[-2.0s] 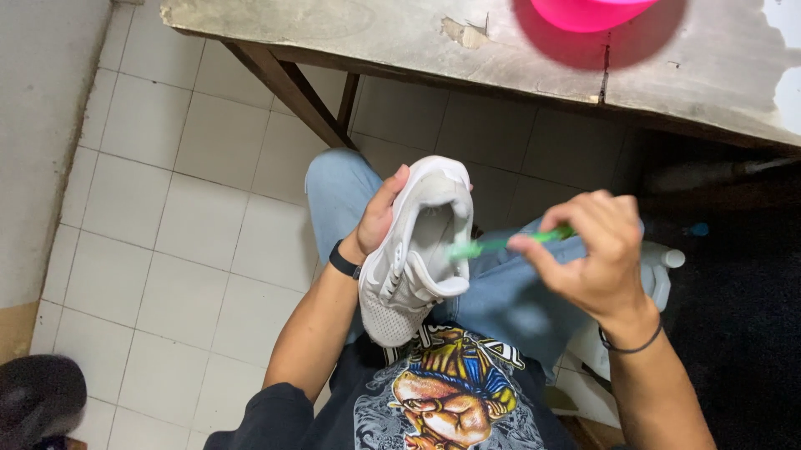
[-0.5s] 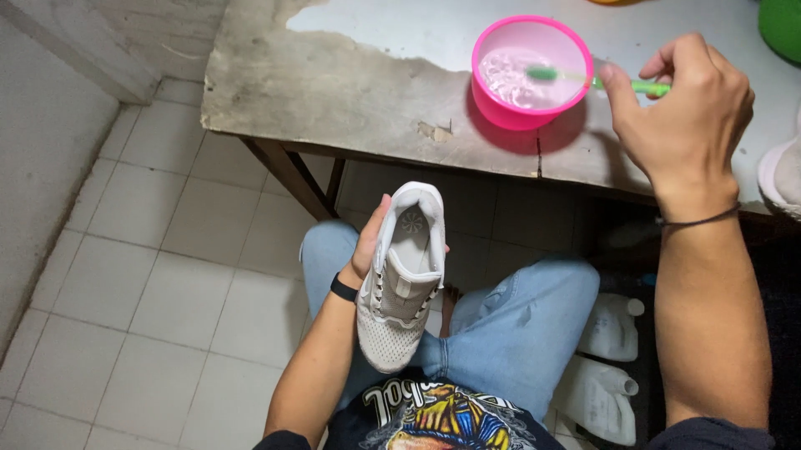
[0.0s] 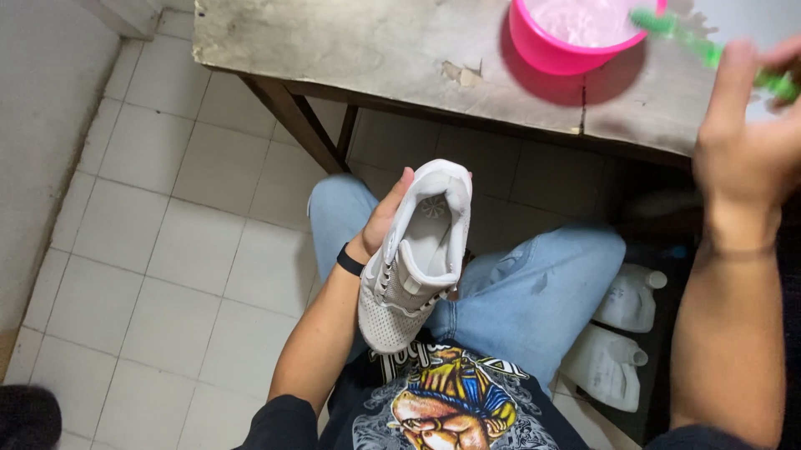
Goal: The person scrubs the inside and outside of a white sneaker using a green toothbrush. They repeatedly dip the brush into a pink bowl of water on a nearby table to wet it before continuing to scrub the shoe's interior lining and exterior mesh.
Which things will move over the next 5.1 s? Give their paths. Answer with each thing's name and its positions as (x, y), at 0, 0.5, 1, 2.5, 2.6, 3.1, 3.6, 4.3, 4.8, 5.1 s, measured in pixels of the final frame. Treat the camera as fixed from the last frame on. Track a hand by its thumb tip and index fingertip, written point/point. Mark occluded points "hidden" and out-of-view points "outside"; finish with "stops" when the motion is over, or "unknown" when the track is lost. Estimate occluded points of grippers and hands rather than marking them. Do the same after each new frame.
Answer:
green toothbrush: (716, 54) (517, 241) (519, 234) (496, 243) (478, 262) (481, 261) (480, 264) (501, 273) (510, 268) (515, 258)
left hand: (410, 168)/(471, 182) (422, 183)/(465, 213) (413, 181)/(461, 199) (409, 186)/(463, 192) (406, 186)/(461, 192) (408, 184)/(462, 192) (413, 181)/(470, 190) (394, 172)/(441, 189) (397, 173)/(442, 189) (401, 176)/(443, 193)
right hand: (743, 48)/(757, 64) (506, 240)/(546, 236) (512, 228)/(557, 236) (484, 248)/(532, 243) (470, 266)/(517, 258) (471, 264)/(520, 257) (470, 268)/(520, 258) (487, 274)/(539, 257) (488, 272)/(537, 256) (499, 257)/(549, 242)

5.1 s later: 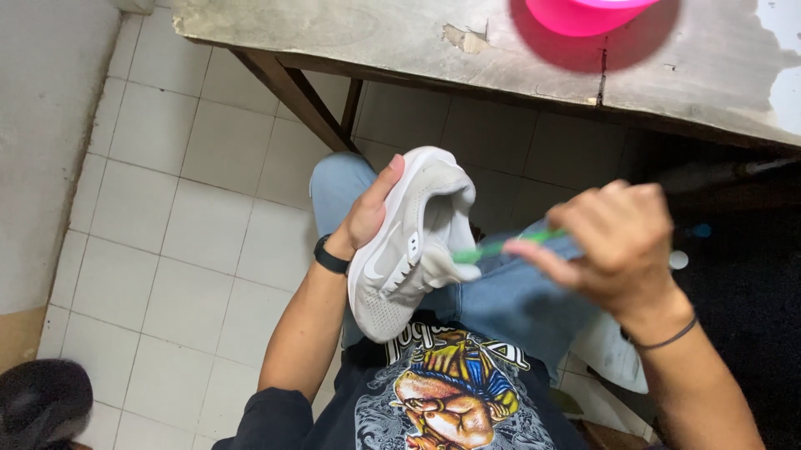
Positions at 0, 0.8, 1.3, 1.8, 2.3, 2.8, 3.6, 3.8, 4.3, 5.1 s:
white sneaker: (409, 245) (404, 265) (399, 259) (397, 259) (397, 262) (396, 270) (409, 267) (409, 267) (405, 264) (403, 260)
green toothbrush: (519, 243) (510, 234) (525, 218) (519, 223) (509, 240) (527, 213) (532, 216) (537, 210) (537, 208) (512, 234)
left hand: (398, 155)/(445, 172) (425, 182)/(447, 212) (424, 179)/(452, 208) (420, 179)/(446, 210) (423, 184)/(450, 216) (429, 198)/(456, 227) (447, 191)/(470, 224) (449, 193)/(471, 224) (440, 192)/(465, 222) (435, 179)/(472, 209)
right hand: (503, 242)/(558, 226) (492, 236)/(550, 224) (515, 221)/(574, 215) (507, 227)/(570, 217) (495, 240)/(551, 228) (519, 222)/(567, 209) (525, 220)/(566, 204) (530, 213)/(572, 199) (530, 213)/(578, 205) (505, 234)/(551, 225)

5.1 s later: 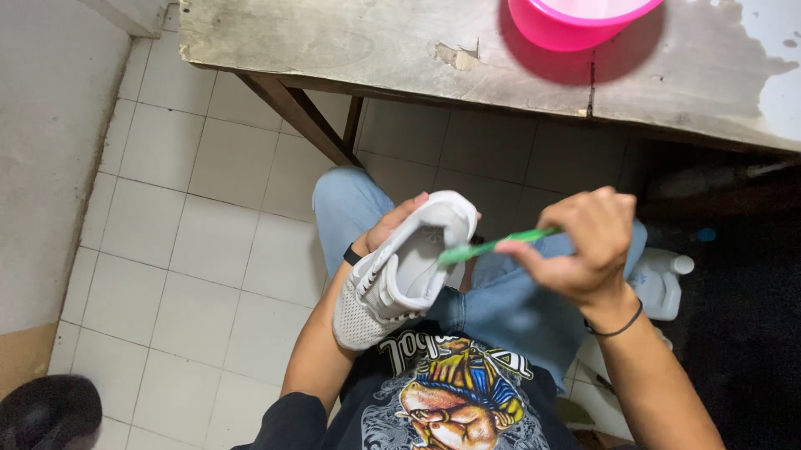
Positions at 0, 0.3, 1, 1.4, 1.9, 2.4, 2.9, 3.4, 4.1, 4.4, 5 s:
white sneaker: (403, 270) (396, 260) (400, 250) (402, 251) (405, 244) (399, 258) stops
green toothbrush: (508, 243) (505, 236) (487, 253) (473, 265) (477, 257) (494, 244) (500, 243) (504, 239) (500, 246) (510, 235) (497, 245)
left hand: (433, 190)/(470, 219) (413, 184)/(454, 201) (396, 165)/(449, 189) (387, 161)/(447, 190) (389, 154)/(446, 175) (401, 172)/(450, 186) (406, 170)/(453, 189) (405, 176)/(440, 195) (402, 179)/(448, 193) (407, 183)/(451, 194) (405, 178)/(450, 187)
right hand: (501, 243)/(546, 233) (497, 240)/(541, 236) (477, 259)/(520, 254) (462, 272)/(507, 262) (461, 263)/(505, 257) (483, 245)/(528, 243) (489, 247)/(533, 243) (494, 242)/(539, 240) (489, 249)/(530, 243) (502, 237)/(544, 233) (485, 246)/(532, 243)

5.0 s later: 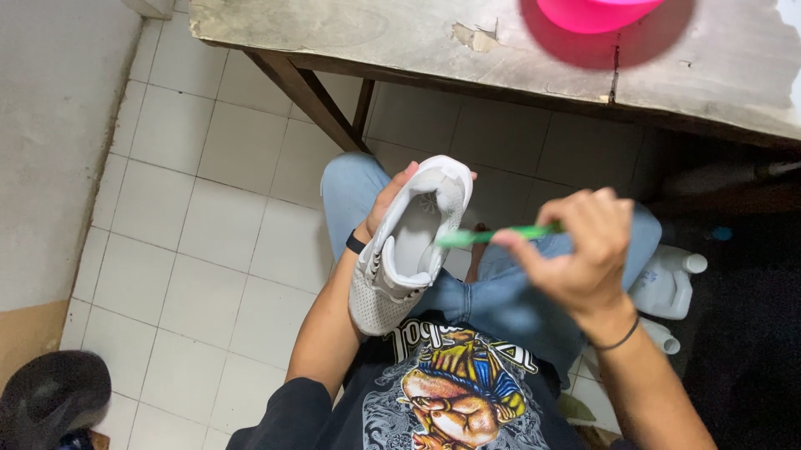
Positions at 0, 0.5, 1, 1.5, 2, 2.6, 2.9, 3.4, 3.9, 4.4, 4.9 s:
white sneaker: (408, 246) (410, 244) (408, 241) (409, 258) (410, 262) (412, 262) (413, 267) (416, 266) (417, 262) (447, 244) (453, 241)
green toothbrush: (507, 234) (506, 225) (491, 233) (499, 240) (514, 229) (518, 236) (532, 225) (524, 234) (536, 221) (552, 202) (531, 254)
left hand: (414, 164)/(460, 174) (412, 157)/(459, 171) (411, 151)/(458, 179) (425, 179)/(456, 205) (428, 186)/(456, 212) (434, 188)/(461, 215) (435, 192)/(462, 219) (437, 193)/(465, 215) (434, 183)/(464, 206) (413, 214)/(450, 163) (413, 233)/(444, 177)
right hand: (495, 235)/(544, 233) (497, 227)/(543, 227) (481, 238)/(526, 235) (483, 246)/(542, 224) (494, 233)/(563, 215) (505, 239)/(564, 224) (523, 234)/(581, 215) (517, 241)/(562, 227) (528, 229)/(571, 214) (540, 201)/(578, 203) (526, 258)/(559, 241)

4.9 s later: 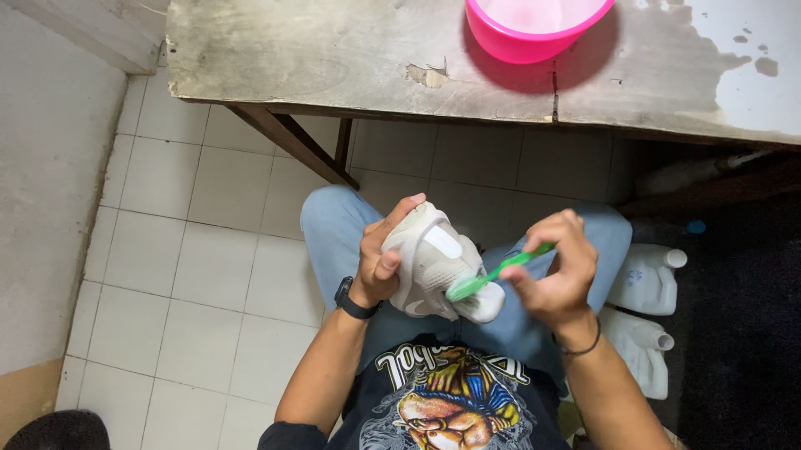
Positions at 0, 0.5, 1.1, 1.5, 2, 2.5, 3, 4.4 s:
white sneaker: (432, 262) (434, 260) (438, 258) (440, 261) (442, 257) (448, 269) (454, 279) (465, 291)
green toothbrush: (503, 267) (529, 226) (504, 253) (535, 223) (541, 227) (546, 229) (549, 233) (529, 253)
left hand: (393, 259)/(417, 203) (398, 254)/(422, 201) (415, 255)/(438, 201) (410, 255)/(434, 204) (420, 255)/(442, 194) (440, 259)/(453, 207) (450, 270)/(466, 217) (431, 307)/(466, 238)
right hand: (497, 272)/(528, 252) (522, 232)/(554, 213) (503, 252)/(538, 228) (530, 228)/(562, 208) (537, 234)/(571, 214) (538, 236)/(592, 215) (540, 238)/(594, 213) (526, 259)/(549, 236)

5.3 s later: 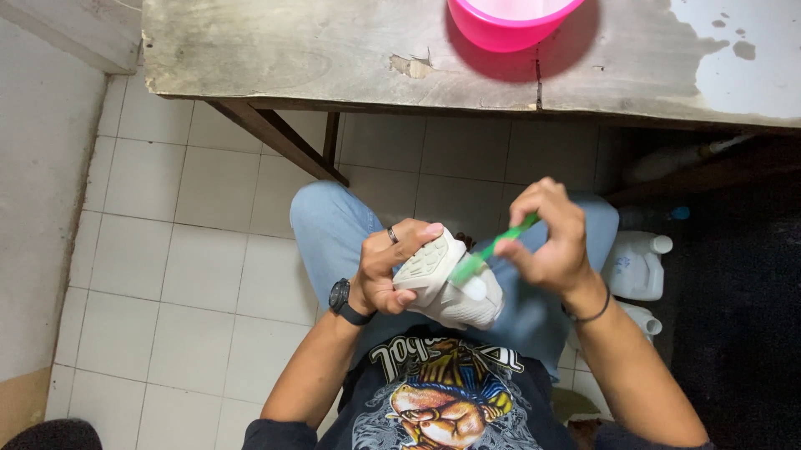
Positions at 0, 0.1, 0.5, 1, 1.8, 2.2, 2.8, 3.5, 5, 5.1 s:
white sneaker: (447, 280) (446, 280) (441, 269) (435, 262) (436, 265) (437, 264) (431, 256) (420, 254) (423, 286) (424, 282)
green toothbrush: (497, 245) (510, 229) (507, 268) (511, 265) (511, 247) (513, 244) (525, 229) (528, 207) (491, 245) (526, 203)
left hand: (411, 299)/(441, 232) (409, 297)/(439, 229) (412, 281)/(434, 217) (403, 268)/(423, 202) (435, 261)/(442, 198) (437, 257)/(444, 201) (410, 235)/(413, 184) (404, 216)/(411, 174) (445, 239)/(466, 213) (441, 232)/(462, 210)
right hand: (493, 250)/(516, 228) (503, 240)/(526, 220) (505, 276)/(538, 250) (511, 270)/(548, 249) (505, 244)/(550, 228) (506, 245)/(550, 228) (520, 232)/(560, 223) (519, 209)/(560, 204) (483, 250)/(518, 219) (516, 206)/(555, 184)

